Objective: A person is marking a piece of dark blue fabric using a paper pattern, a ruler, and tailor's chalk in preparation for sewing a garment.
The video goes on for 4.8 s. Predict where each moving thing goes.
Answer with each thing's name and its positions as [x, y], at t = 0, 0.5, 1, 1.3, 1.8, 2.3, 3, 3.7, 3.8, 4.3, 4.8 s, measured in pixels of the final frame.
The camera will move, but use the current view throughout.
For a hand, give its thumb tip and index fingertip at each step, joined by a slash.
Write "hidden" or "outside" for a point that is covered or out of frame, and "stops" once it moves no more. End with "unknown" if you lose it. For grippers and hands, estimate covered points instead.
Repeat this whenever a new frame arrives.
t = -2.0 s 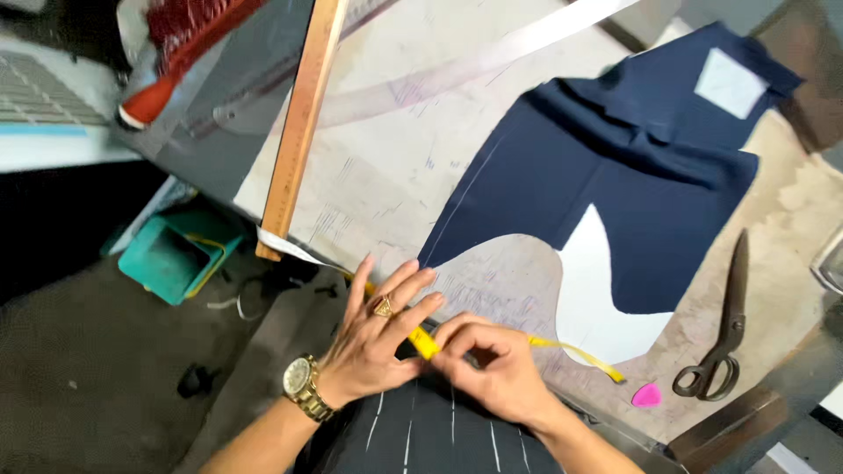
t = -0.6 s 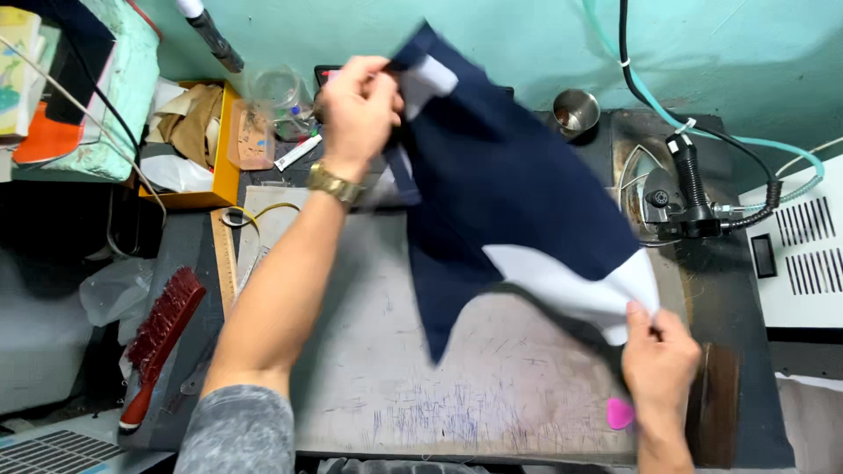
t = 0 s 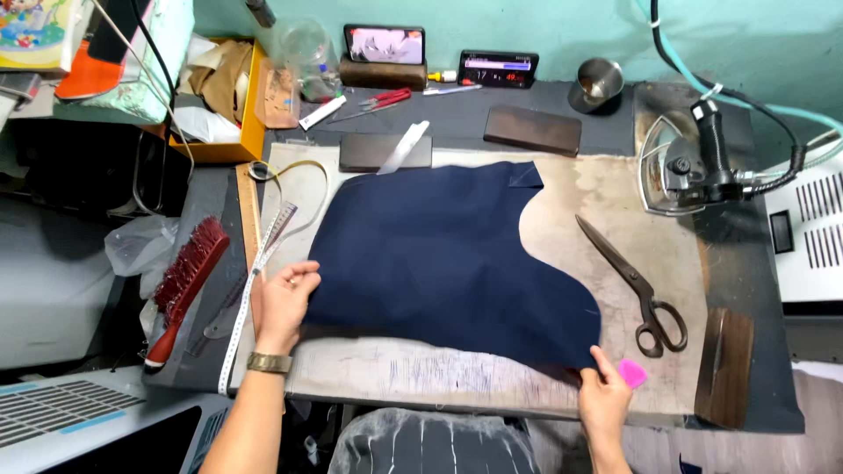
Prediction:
navy fabric panel with white interfacing: [441, 261] [432, 280] [422, 283] [429, 293] [428, 282] [432, 286] [412, 285] [431, 292] stops
pink tailor's chalk: [632, 374] [632, 374] [632, 374] [632, 374] [632, 374] [632, 374] [632, 374] [627, 377] [628, 380] [627, 385] [562, 338]
left hand: [319, 276]/[319, 267] [301, 292]/[292, 287] [454, 283]/[469, 272] [503, 206]/[523, 187] [499, 333]/[507, 326] [464, 198]/[466, 196] [504, 315]/[515, 301] [362, 312]/[365, 309] [295, 307]/[299, 301] [227, 299]/[216, 293] [232, 297]/[222, 282]
right hand: [589, 372]/[593, 349] [582, 362]/[605, 356] [512, 333]/[517, 326] [506, 347]/[514, 335] [530, 351]/[534, 345] [506, 372]/[507, 362] [555, 369]/[558, 355] [622, 382]/[633, 370] [621, 383]/[634, 372] [617, 377]/[627, 380] [556, 337]/[564, 337]

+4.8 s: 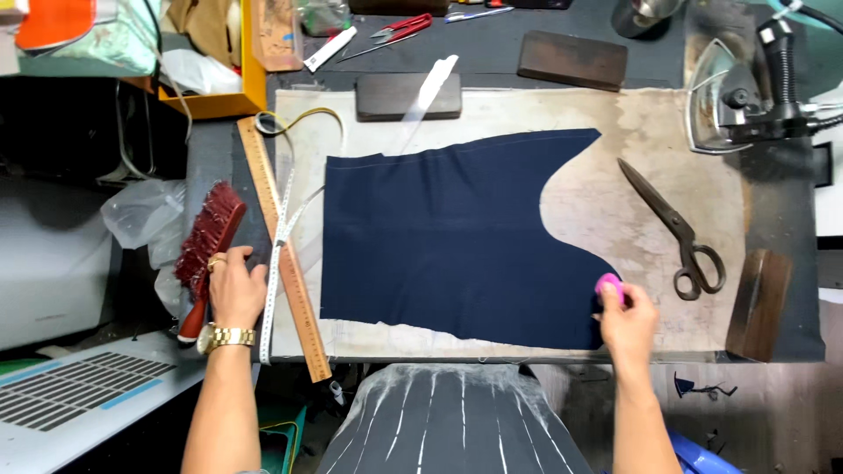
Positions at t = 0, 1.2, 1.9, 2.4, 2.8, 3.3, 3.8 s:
yellow and white measuring tape: [282, 224] [289, 200] [292, 210] [262, 217] hidden hidden hidden
pink tailor's chalk: [609, 287] [682, 266] [658, 254] [621, 259] [607, 248] [577, 282] [561, 266]
short clear plastic ruler: hidden [236, 274] [332, 232] [293, 227] [252, 209] [514, 173] [538, 164]
left hand: [261, 266]/[249, 250] [205, 317]/[201, 326] [317, 236]/[316, 239] [285, 227]/[285, 223] [261, 226]/[263, 227] [508, 186]/[504, 175] [533, 169]/[532, 158]
right hand: [606, 287]/[612, 286] [676, 262]/[672, 267] [655, 251]/[650, 252] [621, 256]/[619, 259] [609, 244]/[605, 253] [566, 284]/[562, 285] [552, 276]/[552, 270]

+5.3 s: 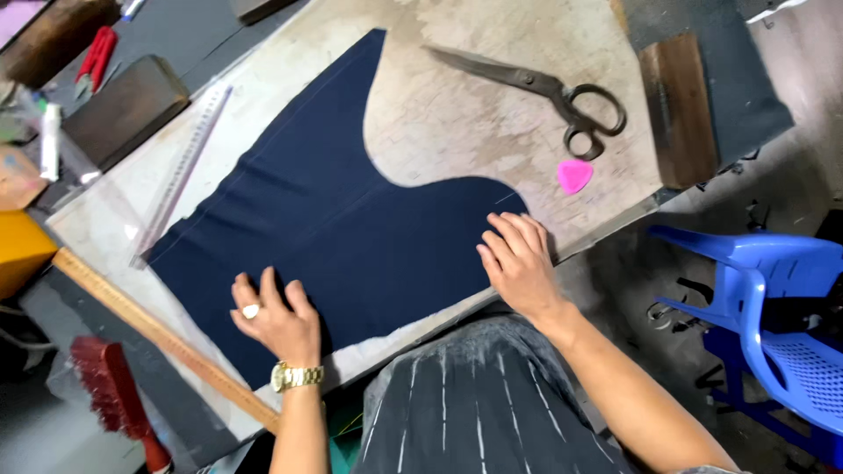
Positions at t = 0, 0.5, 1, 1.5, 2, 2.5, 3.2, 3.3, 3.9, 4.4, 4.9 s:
navy fabric panel with white interfacing: [329, 230] [211, 216] stops
navy fabric panel with white interfacing: hidden [768, 226] [768, 226] [807, 324] [723, 350] [468, 361] [422, 392] [379, 324] outside [15, 240] [220, 209]
right hand: [478, 241]/[485, 229] [560, 263]/[560, 263] [776, 318]/[769, 327] [780, 343]/[767, 355] outside outside outside [346, 466]/[327, 455] [189, 357]/[152, 332] [96, 295]/[116, 245] [334, 231]/[344, 214]

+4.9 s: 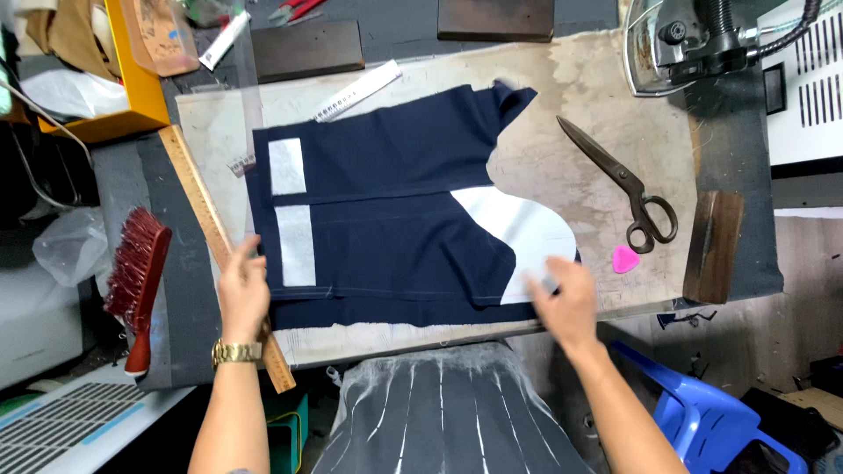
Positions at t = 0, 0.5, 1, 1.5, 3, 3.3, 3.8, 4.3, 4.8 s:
navy fabric panel with white interfacing: [402, 211] [398, 214] [406, 223] [406, 227] [412, 224] stops
left hand: [260, 265]/[262, 244] [261, 250]/[254, 249] [260, 258]/[260, 270] [256, 238]/[240, 257] [255, 251]/[236, 270] [253, 252]/[229, 275] [255, 255]/[240, 273] [254, 269]/[239, 288] [253, 263]/[246, 280]
right hand: [529, 277]/[544, 268] [541, 255]/[573, 247] [543, 275]/[558, 266] [540, 273]/[555, 266] [546, 271]/[564, 281] stops

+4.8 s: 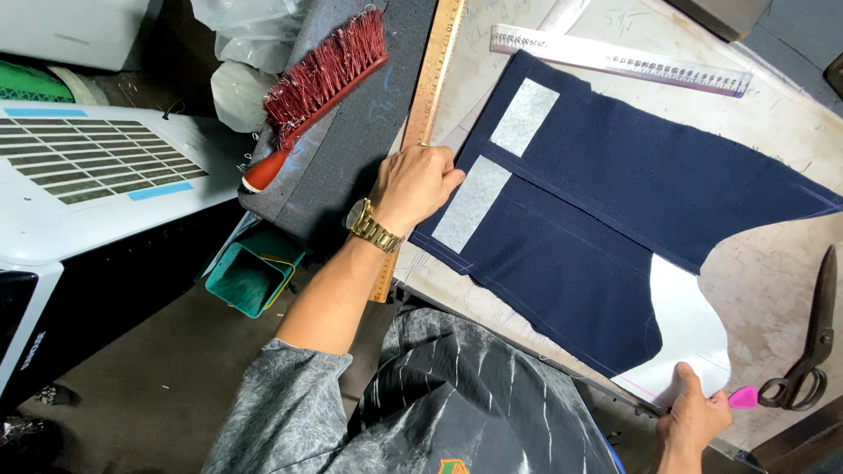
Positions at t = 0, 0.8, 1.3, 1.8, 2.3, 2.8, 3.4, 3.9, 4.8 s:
navy fabric panel with white interfacing: [599, 228] [598, 227] [600, 226] [607, 226] [628, 232] [680, 253] [710, 261] [726, 263] [691, 232]
left hand: [460, 170]/[442, 183] [454, 169]/[439, 181] [488, 106]/[475, 121] [492, 108]/[478, 105] [661, 178]/[665, 166] [728, 199]/[756, 178] [756, 186]/[766, 169] [792, 205]/[813, 191] [827, 208]/[841, 207]
right hand: [683, 363]/[695, 381] [684, 362]/[704, 403] [681, 362]/[694, 374] [686, 362]/[699, 366] [701, 366]/[706, 371] [726, 375]/[715, 380] [735, 382]/[715, 386] [731, 381]/[712, 385] [715, 369]/[697, 372]

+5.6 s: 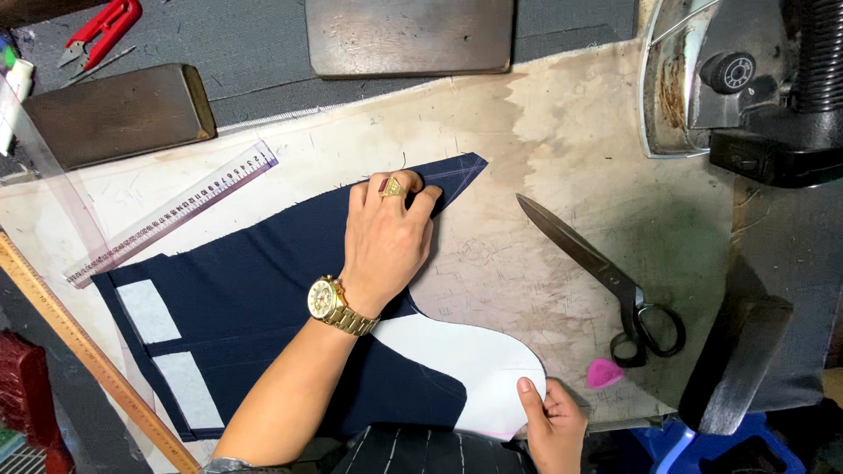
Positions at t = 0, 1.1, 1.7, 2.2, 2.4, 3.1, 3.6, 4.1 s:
navy fabric panel with white interfacing: [323, 323] [332, 356] [343, 368] [359, 372] [359, 381] [354, 382] [322, 362] [322, 350]
left hand: [420, 205]/[436, 188] [394, 349]/[418, 342] [434, 435]/[449, 433] [423, 428]/[447, 424] [436, 433]/[456, 429] [448, 437]/[460, 434] [430, 438]/[440, 438] [358, 421]/[365, 409]
right hand: [524, 382]/[519, 394] [523, 414]/[528, 396] [550, 419]/[561, 404] [536, 417]/[554, 405] [559, 426]/[570, 411] [579, 440]/[579, 428] [559, 441]/[572, 425] [529, 418]/[549, 407]

